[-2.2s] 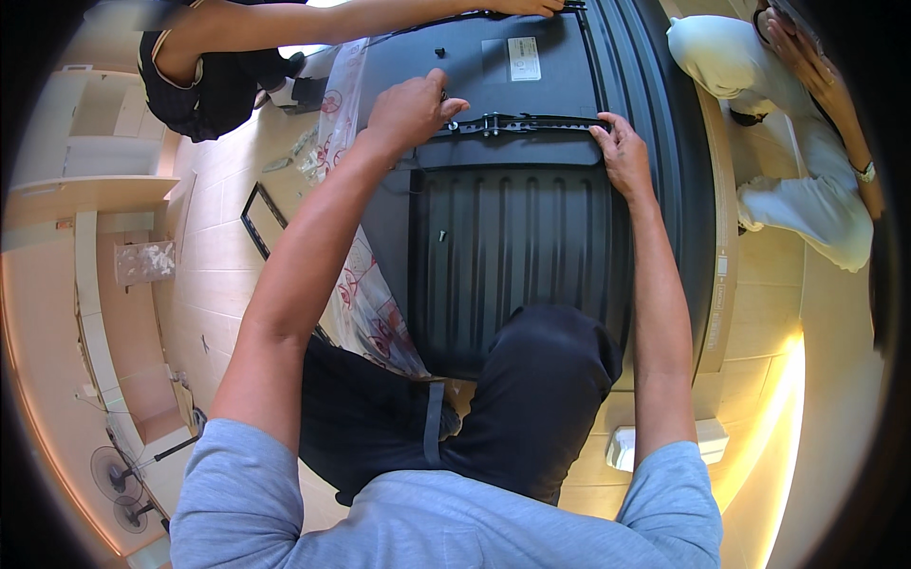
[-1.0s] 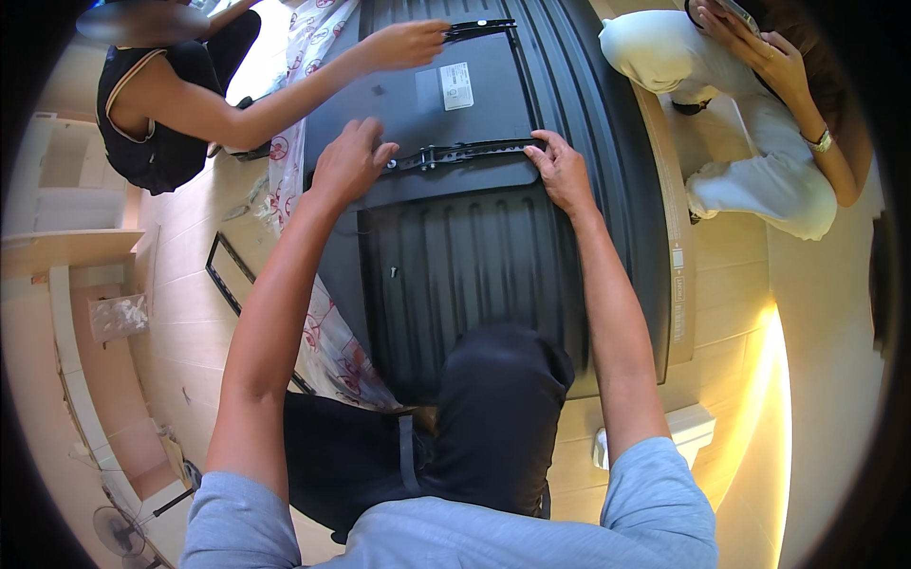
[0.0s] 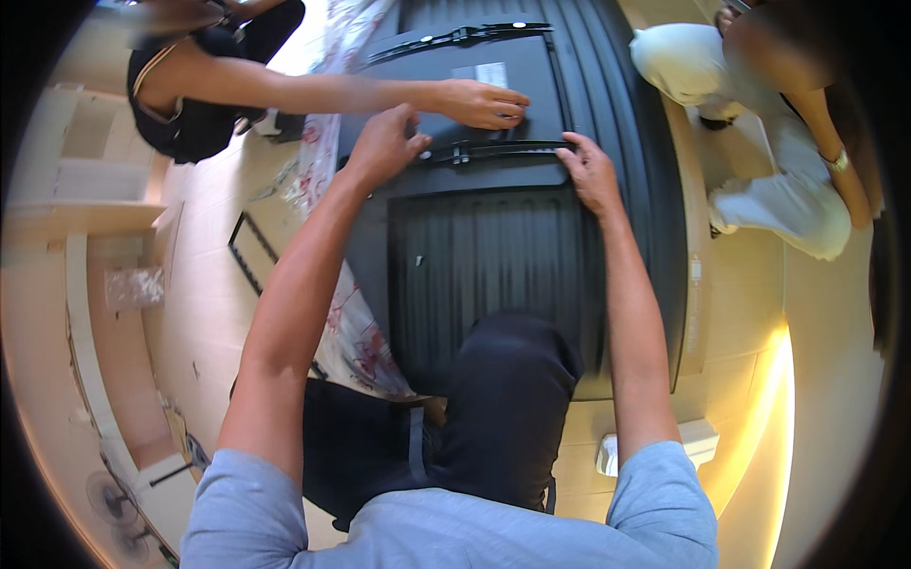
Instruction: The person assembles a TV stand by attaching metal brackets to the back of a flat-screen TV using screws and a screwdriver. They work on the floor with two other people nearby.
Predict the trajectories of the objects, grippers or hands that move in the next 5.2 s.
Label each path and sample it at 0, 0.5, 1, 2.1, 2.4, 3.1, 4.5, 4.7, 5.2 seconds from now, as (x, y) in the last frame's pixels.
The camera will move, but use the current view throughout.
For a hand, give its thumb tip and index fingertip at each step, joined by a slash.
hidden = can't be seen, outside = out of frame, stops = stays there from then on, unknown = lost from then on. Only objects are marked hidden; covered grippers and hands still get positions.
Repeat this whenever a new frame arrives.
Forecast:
stubby screwdriver: hidden (352, 171) (394, 208) (391, 238) (398, 250) (383, 219) (400, 219) (397, 216) (434, 214)
black plastic spacer: (414, 83) (414, 83) (414, 83) (409, 245) (425, 256) (412, 206) (412, 206) (414, 204) hidden
silver screw with washer: hidden hidden hidden hidden hidden (455, 238) (435, 200) (463, 191) (474, 196)
left hand: (427, 136)/(411, 121) (342, 153)/(353, 160) (384, 186)/(388, 188) (402, 226)/(406, 229) (413, 245)/(415, 237) (393, 198)/(399, 196) (411, 197)/(423, 201) (405, 198)/(420, 198) (441, 226)/(448, 204)
right hand: (560, 150)/(567, 137) (611, 145)/(604, 144) (546, 132)/(553, 129) (407, 256)/(420, 241) (416, 267)/(430, 247) (457, 215)/(453, 196) (445, 181)/(448, 177) (473, 175)/(468, 174) (489, 179)/(475, 174)

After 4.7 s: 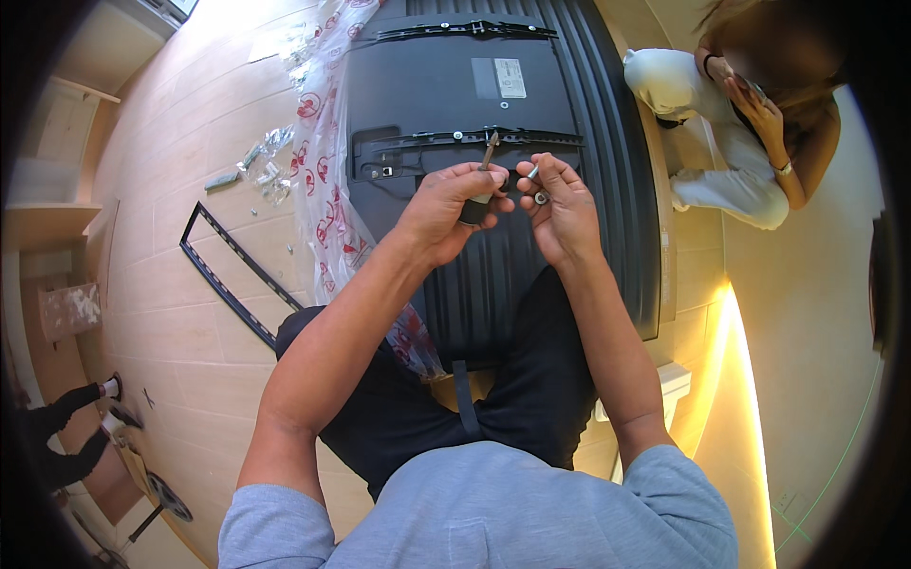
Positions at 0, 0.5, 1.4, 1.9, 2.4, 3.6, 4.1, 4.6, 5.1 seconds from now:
stubby screwdriver: (480, 191) (505, 191) (509, 193) (489, 176) (514, 202) (489, 187) (473, 187) (469, 174) (476, 171)
silver screw with washer: (532, 172) (533, 177) (526, 190) (520, 194) (520, 191) (508, 195) (499, 186) (497, 185) (506, 180)
left hand: (497, 173)/(503, 175) (519, 202)/(514, 182) (521, 202)/(512, 191) (507, 189)/(506, 186) (516, 210)/(514, 194) (496, 197)/(499, 186) (493, 183)/(494, 190) (487, 176)/(486, 181) (500, 180)/(497, 175)
right hand: (547, 159)/(536, 157) (547, 164)/(537, 158) (539, 174)/(529, 168) (533, 179)/(523, 176) (526, 180)/(519, 175) (517, 181)/(508, 178) (510, 176)/(499, 180) (508, 175)/(498, 175) (519, 172)/(512, 170)

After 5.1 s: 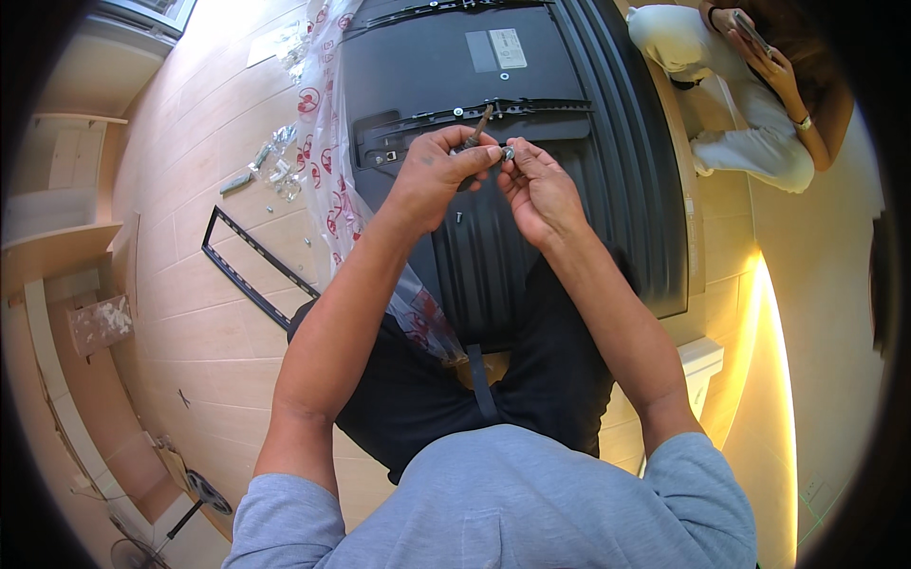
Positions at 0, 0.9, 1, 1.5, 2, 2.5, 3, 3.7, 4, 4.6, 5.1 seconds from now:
stubby screwdriver: (471, 145) (456, 159) (453, 154) (461, 166) (464, 167) (470, 169) (486, 174) (498, 186) (480, 202) (437, 210) (412, 231)
black plastic spacer: (501, 152) (484, 143) (478, 140) (487, 148) (497, 148) (502, 150) (520, 158) (577, 136) hidden hidden hidden
silver screw with washer: (508, 152) (497, 144) (488, 144) (494, 142) (504, 147) (509, 149) (526, 158) (584, 132) (567, 99) (561, 103) hidden
left hand: (497, 151)/(495, 147) (465, 135)/(474, 134) (464, 131)/(475, 130) (472, 143)/(483, 147) (478, 146)/(481, 144) (488, 152)/(489, 149) (506, 162)/(506, 159) (517, 174)/(515, 174) (500, 192)/(497, 190) (458, 199)/(454, 200) (439, 228)/(434, 224)
right hand: (520, 142)/(513, 141) (508, 145)/(501, 137) (499, 146)/(493, 139) (503, 145)/(490, 134) (488, 154)/(488, 142) (496, 158)/(500, 146) (518, 167)/(517, 157) (588, 131)/(583, 126) (569, 95)/(571, 90) (561, 101)/(562, 93) (564, 103)/(564, 97)

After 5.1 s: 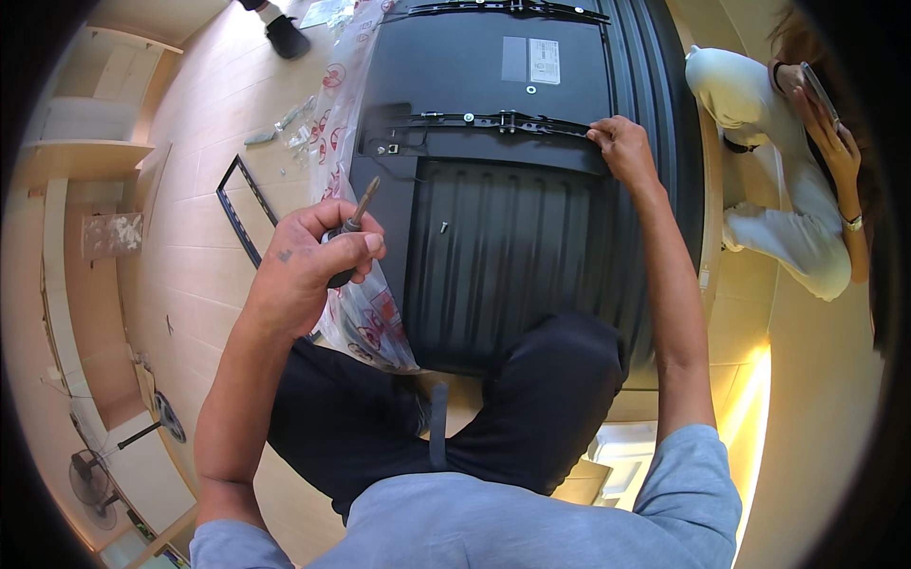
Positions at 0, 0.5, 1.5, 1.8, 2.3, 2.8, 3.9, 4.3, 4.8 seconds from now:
stubby screwdriver: (349, 235) (371, 240) (366, 241) (356, 238) (353, 234) (353, 227) (359, 207) (357, 199) (359, 197)
left hand: (375, 238)/(376, 233) (397, 252)/(395, 255) (388, 256)/(387, 255) (380, 256)/(377, 253) (374, 246)/(374, 245) (371, 240)/(372, 243) (375, 217)/(378, 220) (375, 201)/(383, 205) (376, 206)/(384, 203)
right hand: (593, 132)/(595, 126) (595, 130)/(595, 125) (592, 120)/(612, 136) (606, 103)/(623, 127) (597, 126)/(614, 128) (599, 113)/(616, 129) (600, 130)/(606, 131) stops

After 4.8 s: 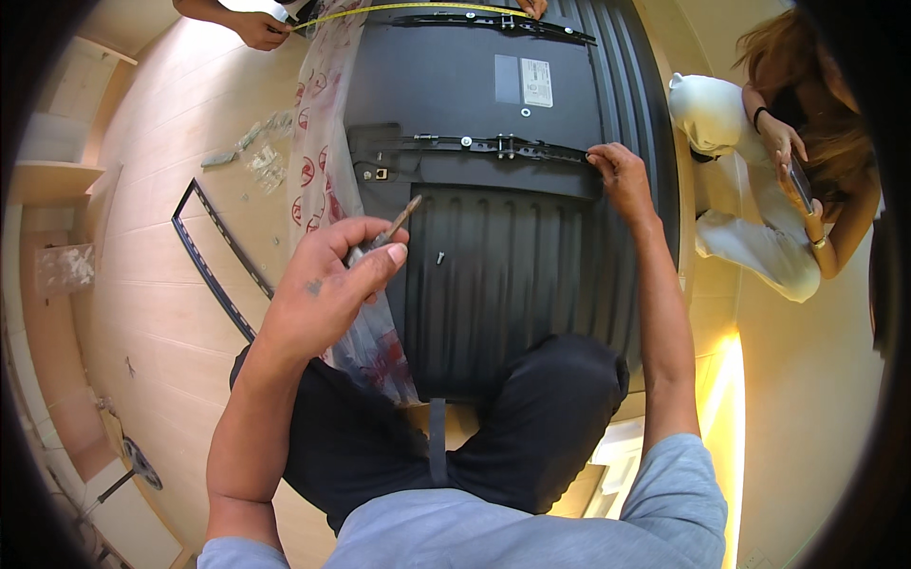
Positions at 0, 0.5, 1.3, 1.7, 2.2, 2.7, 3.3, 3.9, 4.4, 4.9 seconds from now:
stubby screwdriver: (377, 240) (411, 134) (436, 120) (439, 121) (462, 124) (464, 124) (462, 124) (458, 122) (446, 100) (415, 107)
black metal mounting bracket: (505, 145) (516, 148) (522, 148) (522, 149) (522, 150) (523, 150) (519, 149) (515, 149) (506, 148) (504, 145)
left hand: (404, 252)/(403, 245) (425, 147)/(421, 134) (440, 132)/(441, 123) (443, 135)/(438, 121) (449, 126)/(474, 119) (485, 137)/(467, 108) (481, 122)/(456, 104) (478, 120)/(449, 105) (438, 105)/(434, 97) (369, 135)/(367, 135)
right hand: (592, 157)/(594, 151) (588, 150)/(588, 147) (583, 148)/(585, 146) (585, 147)/(585, 145) (586, 148)/(585, 145) (585, 148)/(585, 144) (579, 147)/(582, 142) (575, 145)/(577, 141) (575, 145)/(579, 141) (583, 148)/(589, 143)

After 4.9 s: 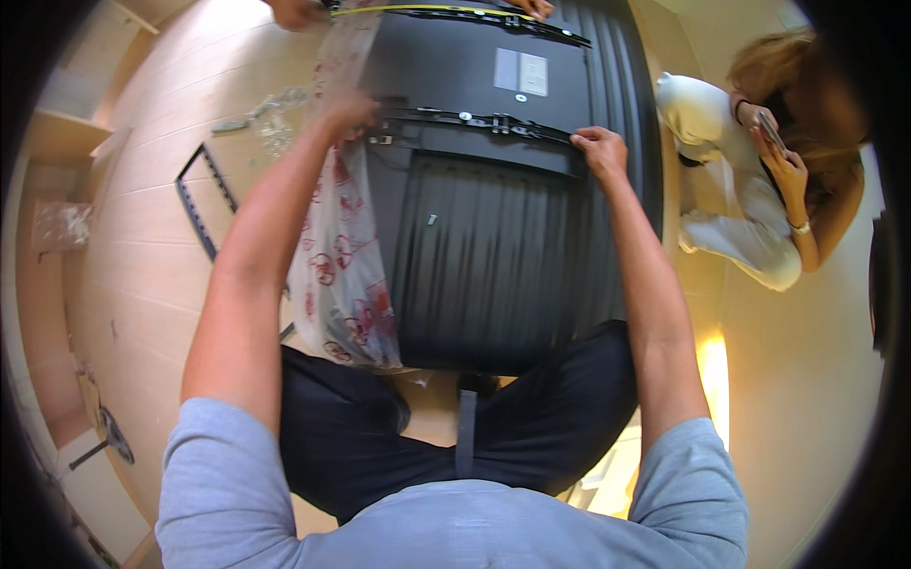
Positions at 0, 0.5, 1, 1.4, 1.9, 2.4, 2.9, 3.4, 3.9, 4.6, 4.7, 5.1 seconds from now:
stubby screwdriver: (422, 86) (396, 92) (373, 97) (369, 93) (367, 93) (371, 96) stops
right hand: (573, 137)/(579, 134) (573, 139)/(579, 135) (574, 135)/(582, 135) (578, 137)/(577, 133) (573, 135)/(579, 138) (569, 131)/(577, 142) (580, 125)/(592, 142) (590, 141)/(589, 138) (581, 139)/(582, 138) (576, 131)/(586, 138) (574, 130)/(586, 141) (592, 121)/(600, 137)

